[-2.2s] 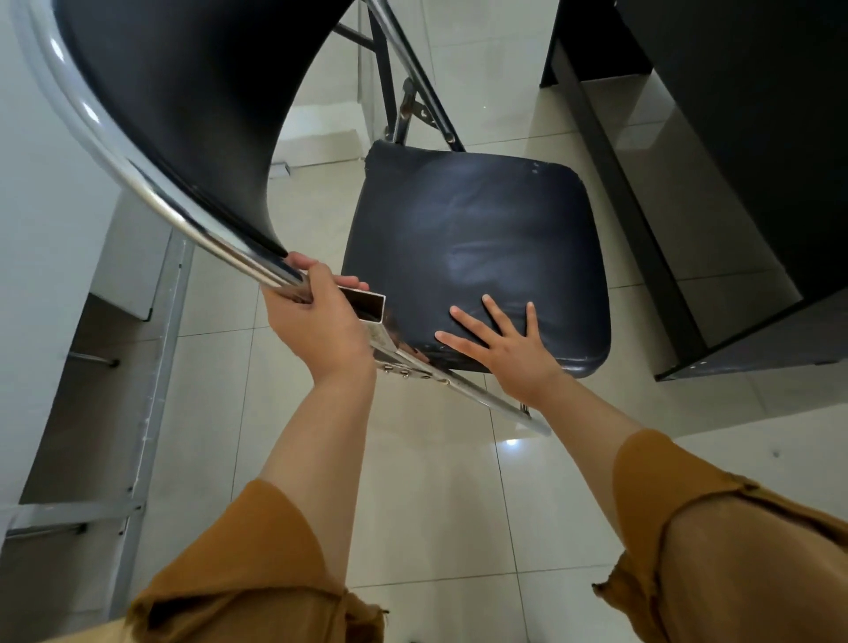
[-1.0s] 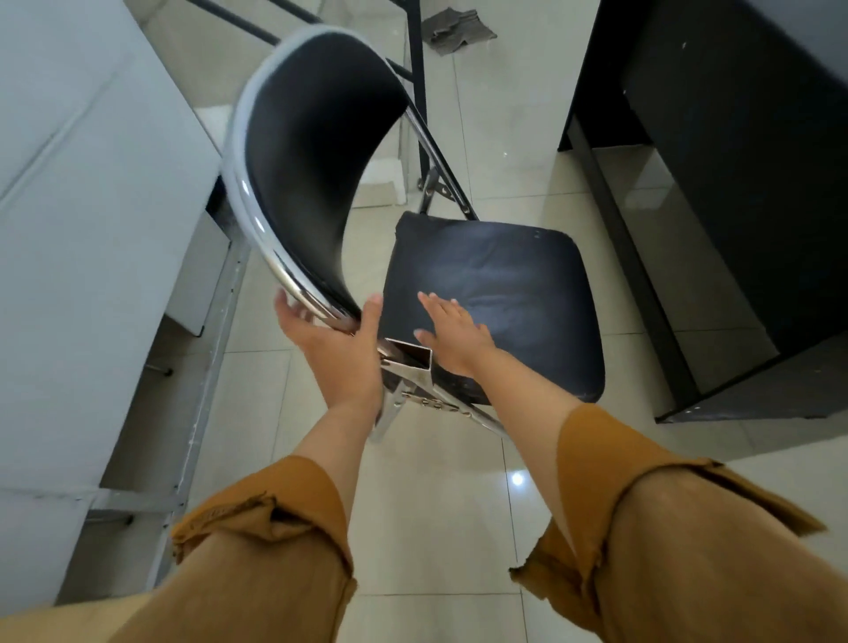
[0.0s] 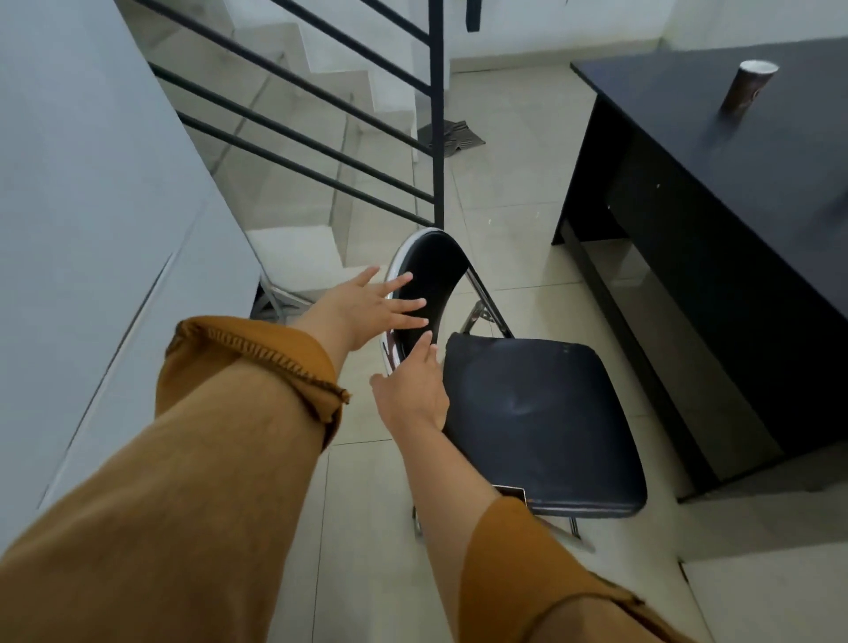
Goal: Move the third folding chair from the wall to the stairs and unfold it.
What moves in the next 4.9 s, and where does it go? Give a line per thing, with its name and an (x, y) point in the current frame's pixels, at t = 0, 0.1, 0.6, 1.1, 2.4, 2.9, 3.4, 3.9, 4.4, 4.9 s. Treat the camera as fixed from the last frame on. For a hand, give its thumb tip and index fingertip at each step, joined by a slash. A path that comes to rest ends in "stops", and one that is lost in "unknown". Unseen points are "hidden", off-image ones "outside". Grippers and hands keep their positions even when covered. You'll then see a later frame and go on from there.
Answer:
chrome-framed folding chair with black seat: (484, 391) (486, 387) (492, 368) (479, 357) (458, 314) (469, 273) (493, 255) (488, 251) (477, 234) (458, 204)
left hand: (361, 321)/(429, 311) (369, 325)/(430, 317) (387, 316)/(436, 321) (401, 277)/(439, 304) (416, 233)/(436, 264) (421, 200)/(446, 228) (447, 205)/(474, 223) (434, 193)/(460, 215) (433, 196)/(456, 218) (434, 157)/(446, 183)
right hand: (380, 375)/(431, 329) (386, 379)/(429, 331) (398, 383)/(426, 334) (390, 360)/(431, 336) (392, 276)/(421, 255) (412, 239)/(428, 224) (448, 246)/(457, 221) (430, 229)/(447, 211) (435, 226)/(452, 205) (418, 183)/(438, 174)

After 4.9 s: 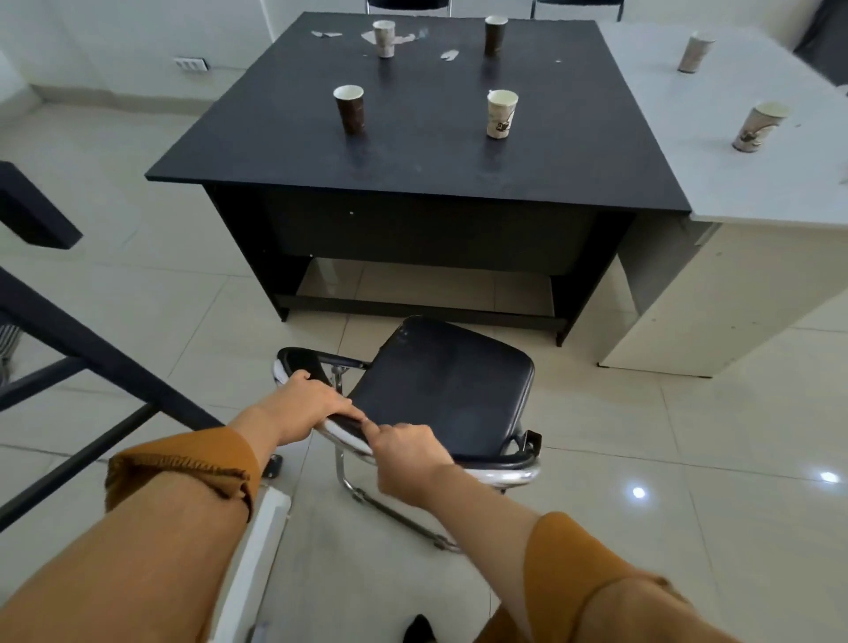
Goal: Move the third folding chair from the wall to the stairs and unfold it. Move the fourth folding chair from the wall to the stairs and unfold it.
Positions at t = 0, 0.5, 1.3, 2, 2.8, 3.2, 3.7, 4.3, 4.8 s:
chrome-framed folding chair with black seat: (424, 404) (387, 400) (379, 381) (395, 388) hidden hidden hidden hidden hidden
left hand: (313, 408)/(370, 407) (309, 423)/(356, 403) (293, 408)/(342, 389) (323, 398)/(370, 370) outside outside outside outside outside
right hand: (384, 448)/(366, 413) (386, 445)/(350, 416) (369, 430)/(342, 401) (388, 417)/(407, 388) outside outside outside outside outside

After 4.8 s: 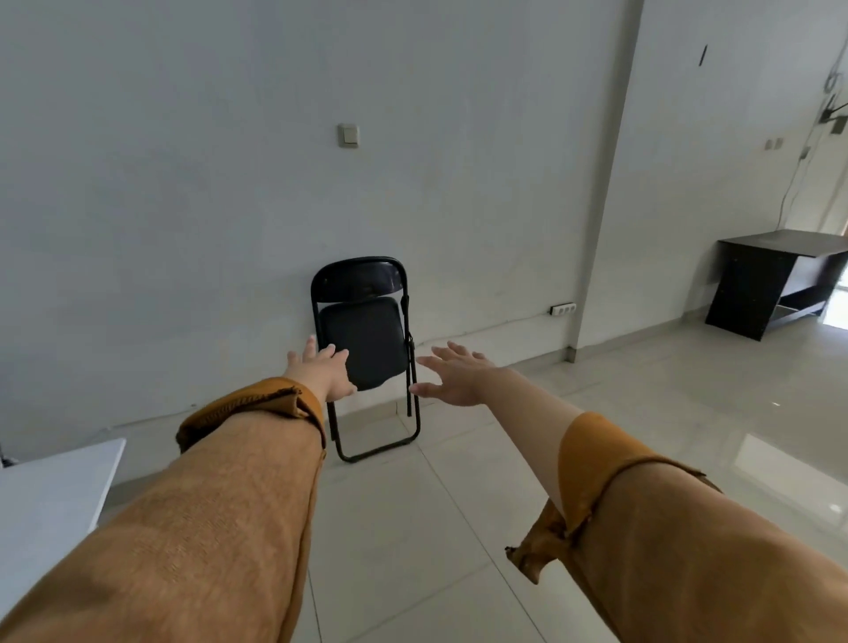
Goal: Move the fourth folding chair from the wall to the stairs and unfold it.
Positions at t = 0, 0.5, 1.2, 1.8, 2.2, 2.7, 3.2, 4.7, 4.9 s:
all-black folding chair: (364, 347) (364, 347) (364, 347) (364, 347) (372, 349) (374, 354) (381, 356) (369, 409) (370, 424)
left hand: (350, 382)/(342, 344) (357, 295)/(349, 276) (362, 238)/(360, 229) (356, 257)/(342, 260) (356, 267)/(334, 266) (362, 275)/(340, 272) (366, 281)/(345, 275) (362, 305)/(341, 312) (367, 323)/(348, 331)
right hand: (412, 385)/(418, 351) (394, 297)/(395, 283) (385, 246)/(386, 240) (369, 257)/(365, 259) (377, 267)/(371, 272) (392, 276)/(381, 281) (388, 269)/(387, 292) (379, 329)/(374, 329) (382, 341)/(376, 338)

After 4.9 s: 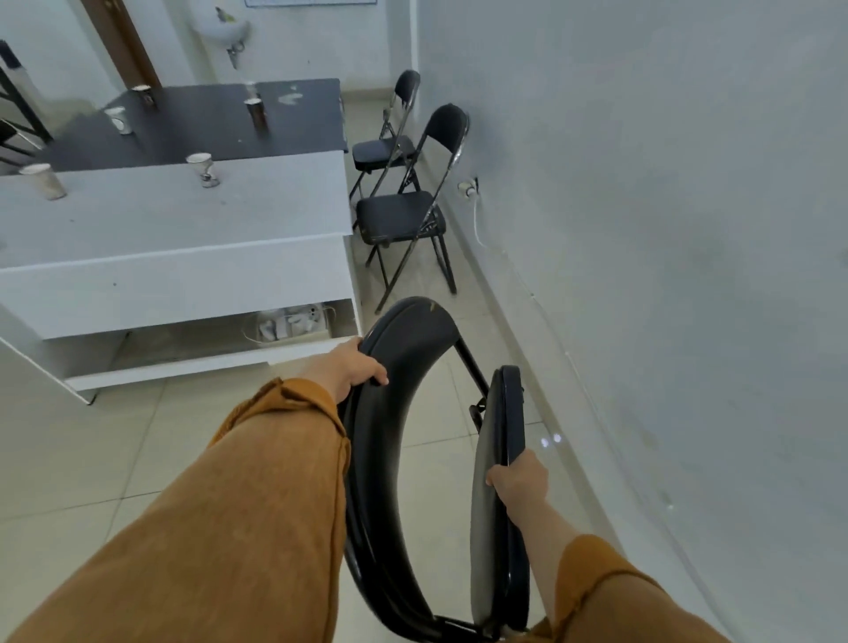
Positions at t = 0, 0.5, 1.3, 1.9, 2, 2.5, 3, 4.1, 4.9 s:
all-black folding chair: (450, 497) (303, 466) outside outside outside outside outside outside outside
left hand: (387, 383)/(378, 352) (139, 358)/(143, 330) outside outside outside outside outside outside outside
right hand: (493, 475)/(506, 462) (287, 437)/(304, 423) outside outside outside outside outside outside outside

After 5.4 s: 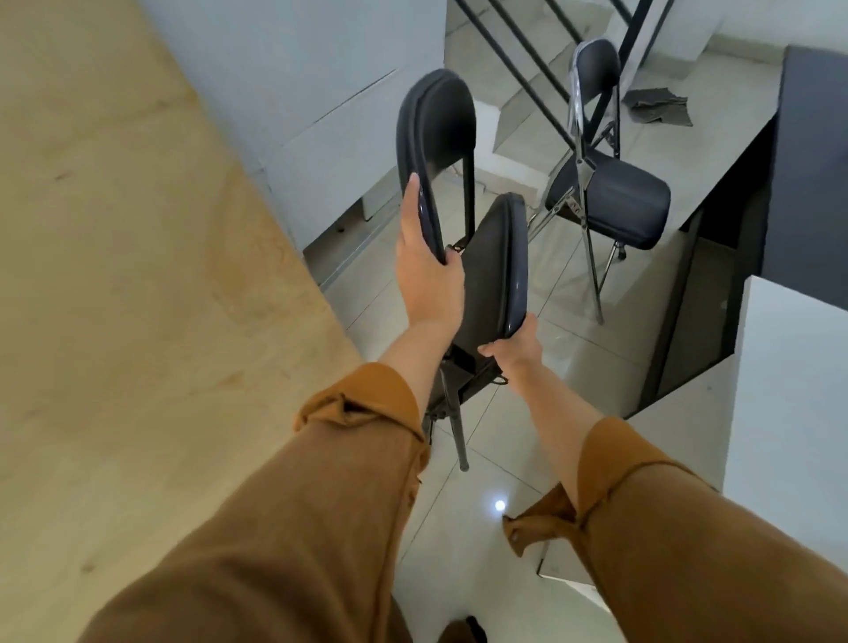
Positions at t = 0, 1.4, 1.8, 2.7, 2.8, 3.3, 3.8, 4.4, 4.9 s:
all-black folding chair: (474, 285) (419, 312) (425, 313) (442, 305) (445, 311) (455, 334) (473, 345) (485, 383) (490, 392)
left hand: (449, 255)/(413, 177) (388, 317)/(337, 277) (386, 334)/(336, 294) (392, 340)/(362, 316) (387, 345)/(362, 323) (390, 364)/(372, 348) (419, 374)/(402, 364) (445, 394)/(440, 391) (432, 351)/(389, 315)
right hand: (481, 350)/(514, 318) (442, 344)/(469, 333) (446, 345)/(488, 336) (445, 361)/(487, 367) (453, 365)/(495, 372) (493, 384)/(533, 402) (472, 404)/(511, 401) (459, 405)/(468, 377) (407, 405)/(439, 359)

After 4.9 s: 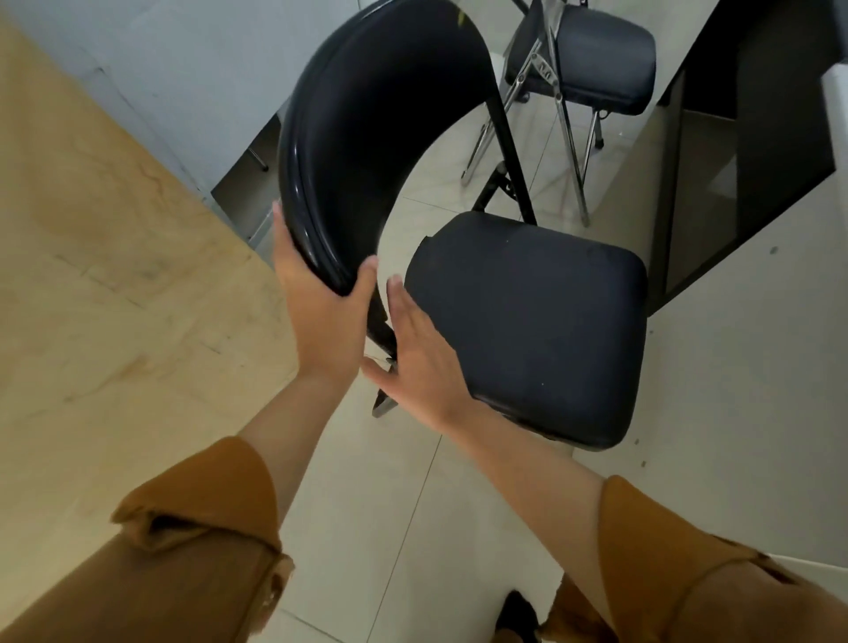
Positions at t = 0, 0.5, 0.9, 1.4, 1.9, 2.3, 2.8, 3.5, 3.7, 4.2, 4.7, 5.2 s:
all-black folding chair: (477, 305) (480, 285) (466, 258) (411, 199) (420, 171) (423, 156) (430, 127) (402, 59) (404, 31) (414, 32) (415, 24) (413, 32)
left hand: (373, 256)/(289, 207) (360, 222)/(366, 198) (337, 149)/(365, 142) (292, 86)/(372, 87) (308, 97)/(378, 98) (331, 61)/(393, 93) (392, 50)/(416, 88) (390, 2)/(406, 45) outside/(399, 20) outside/(401, 10) outside outside
right hand: (356, 351)/(391, 273) (339, 303)/(361, 215) (274, 205)/(349, 151) (300, 141)/(356, 117) (299, 146)/(358, 120) (294, 134)/(371, 123) (328, 99)/(402, 84) (329, 30)/(391, 5) (332, 6)/outside (333, 1)/outside outside outside/(376, 7)

